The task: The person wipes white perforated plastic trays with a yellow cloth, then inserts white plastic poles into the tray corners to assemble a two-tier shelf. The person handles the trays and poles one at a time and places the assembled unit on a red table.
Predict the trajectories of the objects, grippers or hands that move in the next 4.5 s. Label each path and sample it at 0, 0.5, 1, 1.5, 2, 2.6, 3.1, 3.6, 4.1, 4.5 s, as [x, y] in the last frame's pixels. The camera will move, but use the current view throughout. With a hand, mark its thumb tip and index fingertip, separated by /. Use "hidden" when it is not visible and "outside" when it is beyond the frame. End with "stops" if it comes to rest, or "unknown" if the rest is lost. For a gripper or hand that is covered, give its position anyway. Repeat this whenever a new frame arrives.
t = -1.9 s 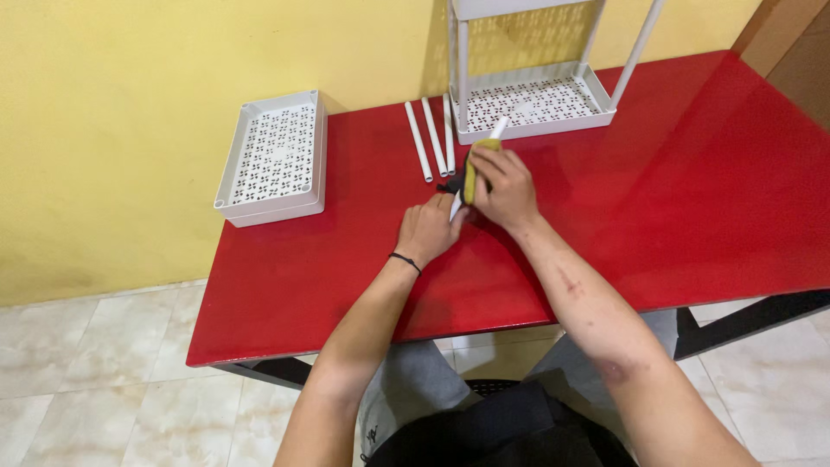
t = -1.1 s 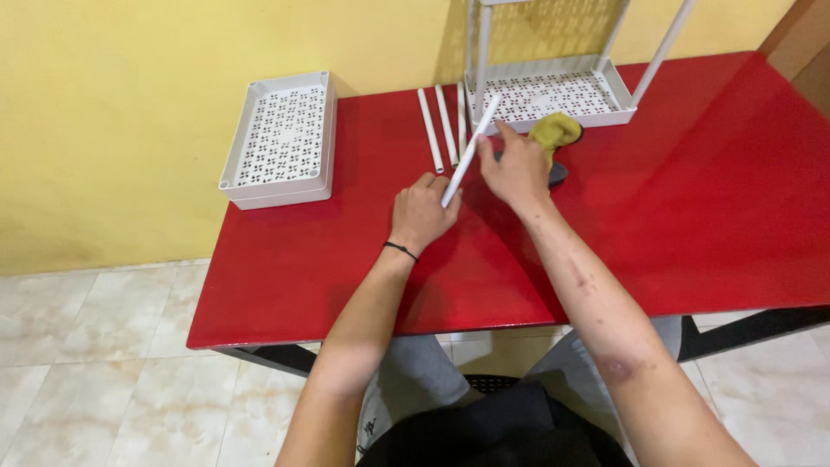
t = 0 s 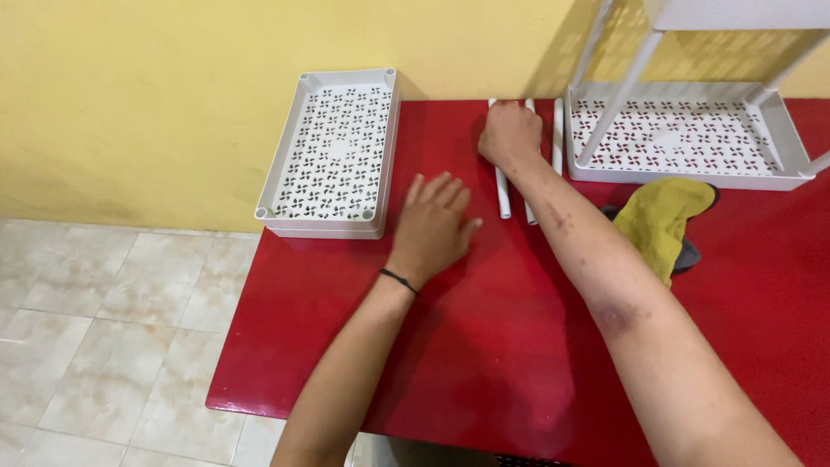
yellow and grey cloth: [659, 227] [659, 227] [659, 227] [659, 227] [708, 235] [602, 243] [625, 235] [641, 242] [649, 243] [660, 251]
white perforated plastic tray: [333, 149] [357, 141] [390, 160] [505, 258] [582, 345] [576, 353] [573, 348] [570, 345] [578, 350] [580, 345]
left hand: [475, 224]/[463, 193] [314, 181]/[278, 178] [322, 156]/[303, 157] [437, 190]/[434, 155] [545, 252]/[555, 220] [565, 258]/[580, 221] [560, 256]/[575, 214] [563, 255]/[577, 216] [576, 255]/[588, 221] [562, 257]/[587, 220]
right hand: [489, 130]/[499, 124] [399, 119]/[418, 119] [441, 125]/[447, 129] [603, 213]/[610, 202] [732, 244]/[708, 230] [610, 244]/[605, 228] [609, 255]/[598, 216] [623, 267]/[612, 223] [630, 275]/[625, 231] [625, 268]/[621, 220]

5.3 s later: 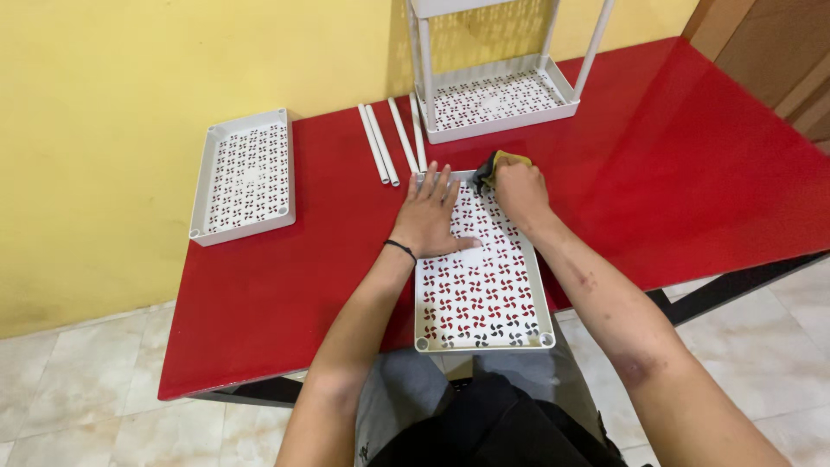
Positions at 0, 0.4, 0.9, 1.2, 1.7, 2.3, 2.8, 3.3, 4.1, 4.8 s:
yellow and grey cloth: [498, 166] [526, 175] [527, 163] [535, 177] [543, 175] [542, 190] [555, 195] [560, 198] [552, 190] [566, 193]
white perforated plastic tray: [477, 259] [484, 251] [492, 239] stops
left hand: [476, 245]/[453, 177] [502, 253]/[491, 181] [511, 249]/[495, 180] [513, 248]/[495, 173] [510, 263]/[494, 176] [512, 261]/[490, 177] [512, 259]/[487, 174] [515, 258]/[481, 175] stops
right hand: [498, 176]/[501, 166] [540, 172]/[527, 148] [532, 176]/[519, 157] [527, 190]/[519, 172] [531, 197]/[525, 168] [528, 199]/[521, 173] [537, 206]/[531, 175] [529, 206]/[530, 176] [533, 203]/[525, 168] [513, 178]/[508, 150]

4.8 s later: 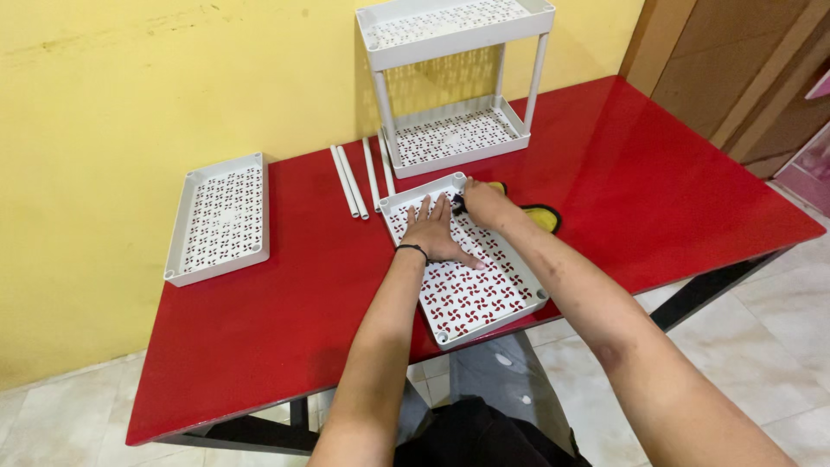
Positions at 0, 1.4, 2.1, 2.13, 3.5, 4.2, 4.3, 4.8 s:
yellow and grey cloth: [525, 214] [596, 305] [553, 237] [560, 239] [509, 208] [504, 199] [506, 204] [505, 210]
white perforated plastic tray: [462, 257] [454, 262] [461, 259] [462, 258] [472, 261] [507, 247] [508, 252] [507, 258]
left hand: [477, 275]/[442, 199] [479, 279]/[441, 204] [491, 265]/[434, 208] [491, 264]/[433, 207] [472, 270]/[418, 206] [443, 246]/[412, 201] [440, 240]/[413, 196] [434, 234]/[421, 199]
right hand: [476, 202]/[470, 177] [537, 283]/[532, 250] [498, 226]/[489, 200] [505, 230]/[496, 203] [462, 216]/[447, 200] [437, 206]/[444, 203] [444, 210]/[439, 202] [433, 216]/[440, 212]

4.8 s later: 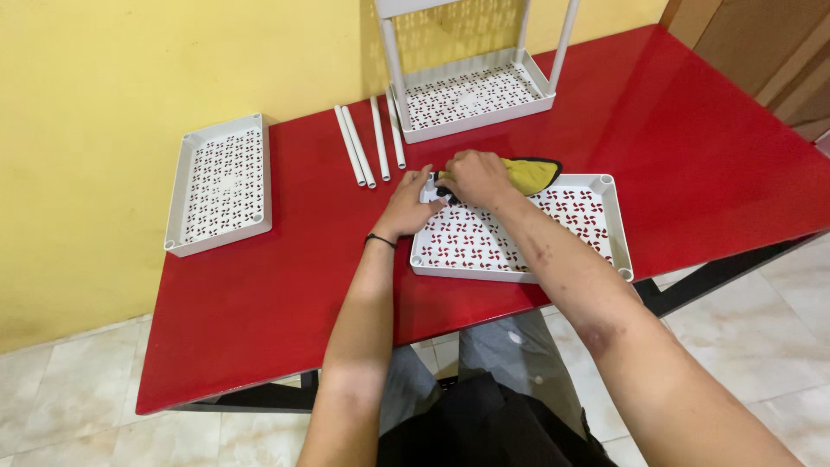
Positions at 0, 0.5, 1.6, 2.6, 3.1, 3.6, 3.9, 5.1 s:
yellow and grey cloth: [519, 175] [515, 178] [508, 167] [506, 158] [543, 157] [536, 163] stops
white perforated plastic tray: [519, 227] [515, 228] [512, 217] [506, 212] [497, 212] [493, 213] [494, 215] [486, 220]
left hand: [442, 201]/[427, 163] [426, 186]/[426, 175] [416, 187]/[415, 176] [409, 187]/[412, 178] [410, 187]/[416, 179] [405, 186]/[409, 180] [407, 186]/[411, 177] [434, 197]/[422, 181]
right hand: [441, 182]/[448, 177] [446, 186]/[444, 180] [442, 180]/[437, 176] [435, 188]/[443, 166] [536, 152]/[558, 136] [539, 147]/[546, 149] [533, 159]/[554, 158] [538, 146]/[547, 129]

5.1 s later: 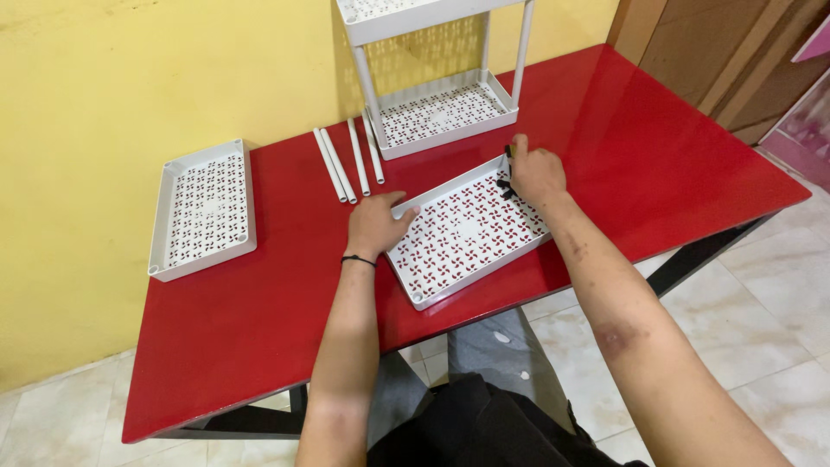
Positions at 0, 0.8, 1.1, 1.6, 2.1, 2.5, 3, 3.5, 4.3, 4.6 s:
yellow and grey cloth: [508, 173] [506, 157] [501, 156] [503, 163] [543, 181] [531, 175] [555, 196] [558, 203] [555, 208] [520, 178]
white perforated plastic tray: [468, 228] [462, 239] [459, 237] [447, 238] [451, 234] [451, 236] [447, 234] [446, 238] stops
left hand: [418, 209]/[405, 195] [463, 255]/[463, 206] [468, 279]/[472, 221] [508, 243]/[471, 203] [501, 255]/[471, 190] [500, 253]/[472, 191] [490, 260]/[473, 193] [499, 257]/[474, 196] [491, 260]/[470, 198] [501, 251]/[469, 194]
right hand: [512, 158]/[519, 142] [498, 167]/[481, 140] [501, 167]/[500, 163] [497, 174]/[493, 168] [509, 178]/[508, 177] [493, 165]/[494, 167] [512, 184]/[512, 183] [520, 198]/[520, 195] [515, 194]/[515, 194] [487, 169]/[486, 169]

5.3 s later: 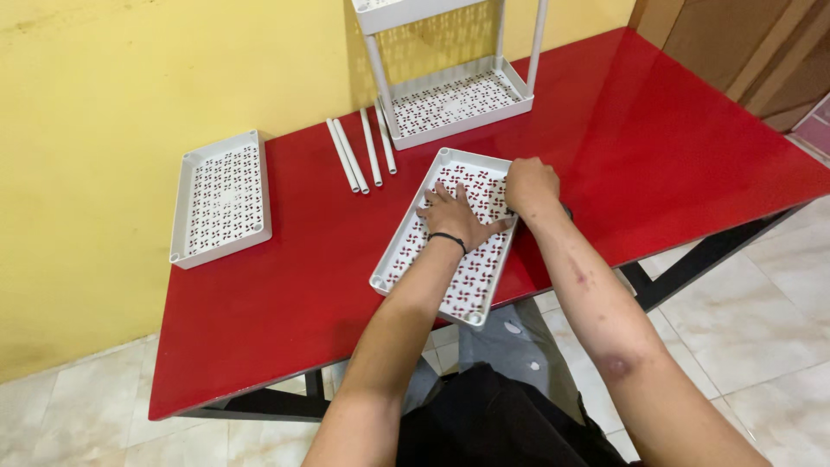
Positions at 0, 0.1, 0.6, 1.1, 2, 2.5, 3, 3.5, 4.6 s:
yellow and grey cloth: [560, 210] [559, 194] [559, 183] [552, 192] [542, 195] [577, 248] [453, 170] [447, 166] [452, 199]
white perforated plastic tray: [454, 233] [475, 236] [486, 226] [480, 228] [473, 228] [464, 220] [464, 233] [459, 226] [460, 224]
left hand: [507, 230]/[455, 186] [500, 238]/[455, 199] [507, 249]/[477, 179] [494, 263]/[479, 185] [490, 258]/[464, 182] [486, 245]/[458, 176] [428, 220]/[405, 192] [411, 215]/[403, 196] [407, 211]/[400, 197]
right hand: [517, 186]/[517, 182] [517, 169]/[517, 168] [517, 171]/[518, 166] [506, 168]/[509, 164] [498, 179]/[503, 147] [524, 232]/[523, 192] [439, 215]/[421, 185] [430, 205]/[414, 181] [440, 229]/[412, 209]

